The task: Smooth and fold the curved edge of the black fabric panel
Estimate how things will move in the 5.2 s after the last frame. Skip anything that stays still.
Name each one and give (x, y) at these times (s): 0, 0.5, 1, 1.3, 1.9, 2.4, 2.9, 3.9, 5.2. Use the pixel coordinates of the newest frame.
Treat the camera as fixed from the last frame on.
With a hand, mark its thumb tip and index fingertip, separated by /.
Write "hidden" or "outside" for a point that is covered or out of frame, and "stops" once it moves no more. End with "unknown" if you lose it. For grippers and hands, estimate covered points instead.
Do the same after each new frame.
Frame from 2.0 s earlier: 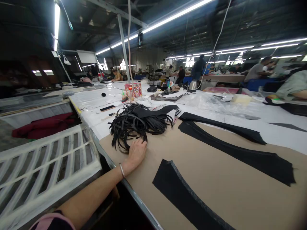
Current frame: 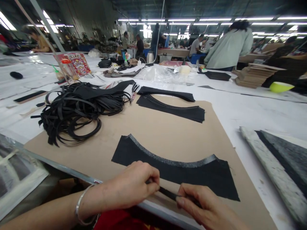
narrow black strip: (163, 191) (169, 166) (169, 164) (169, 164) (170, 165) (171, 167) (165, 163) (167, 164) (169, 164)
left hand: (158, 186)/(157, 195) (160, 160)/(163, 164) (160, 159)/(163, 161) (160, 159)/(163, 162) (160, 158)/(163, 162) (164, 159)/(168, 160) (166, 172)/(179, 169) (171, 172)/(188, 169) (170, 175)/(188, 169)
right hand: (176, 195)/(186, 210) (185, 169)/(189, 177) (185, 165)/(188, 173) (185, 165)/(187, 173) (184, 164)/(187, 172) (184, 165)/(187, 169) (199, 164)/(201, 169) (213, 162)/(213, 163) (219, 160)/(217, 162)

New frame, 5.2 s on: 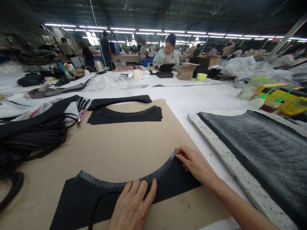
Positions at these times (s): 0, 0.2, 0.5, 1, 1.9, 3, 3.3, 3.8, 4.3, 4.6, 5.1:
narrow black strip: (135, 187) (135, 187) (136, 187) (136, 187) (150, 180) (145, 181) (145, 182) (142, 182) (138, 183) (139, 182) (134, 182)
left hand: (140, 199)/(155, 180) (140, 199)/(155, 180) (141, 200)/(155, 180) (141, 200)/(155, 180) (141, 210)/(144, 185) (90, 193)/(96, 189) (92, 190)/(98, 189) (95, 189)/(94, 185) (84, 179)/(85, 175) (85, 179)/(85, 176) (85, 178)/(80, 172)
right hand: (179, 155)/(178, 157) (178, 155)/(178, 157) (178, 154)/(180, 156) (178, 154)/(179, 157) (168, 167)/(169, 160) (133, 195)/(117, 194) (133, 195)/(117, 194) (123, 201)/(103, 196) (121, 201)/(102, 192) (123, 200)/(103, 192) (111, 201)/(92, 193)

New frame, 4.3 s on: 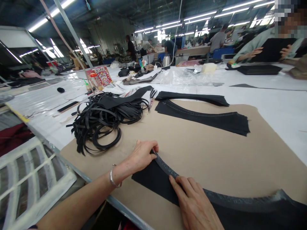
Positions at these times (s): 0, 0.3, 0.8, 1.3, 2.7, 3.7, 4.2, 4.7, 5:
narrow black strip: (196, 191) (196, 190) (190, 186) (186, 186) (185, 186) (194, 190) stops
black fabric panel with curved edge: (197, 201) (197, 201) (197, 201) (197, 201) (183, 194) (184, 194) (186, 194) (198, 204) (206, 208)
left hand: (156, 156)/(157, 153) (156, 156)/(156, 153) (155, 155)/(154, 148) (145, 157)/(154, 156) (150, 153)/(152, 155) (137, 143)/(145, 150) (137, 143)/(145, 146) (154, 160)/(161, 156) (158, 167)/(165, 167)
right hand: (186, 199)/(170, 177) (186, 198)/(170, 177) (177, 190)/(162, 171) (168, 181)/(157, 164) (159, 160)/(152, 159) (160, 165)/(152, 157) (159, 165)/(151, 157) (164, 169)/(165, 166) (169, 173)/(167, 170)

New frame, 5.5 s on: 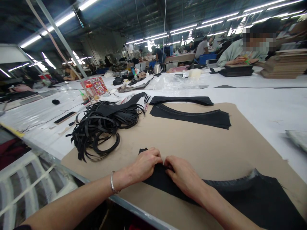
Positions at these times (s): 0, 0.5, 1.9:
black fabric panel with curved edge: (200, 193) (202, 193) (208, 200)
left hand: (155, 161)/(163, 168) (153, 166)/(167, 167) (165, 182)/(181, 176)
right hand: (171, 170)/(167, 169) (173, 172)/(169, 172) (190, 183)/(184, 187)

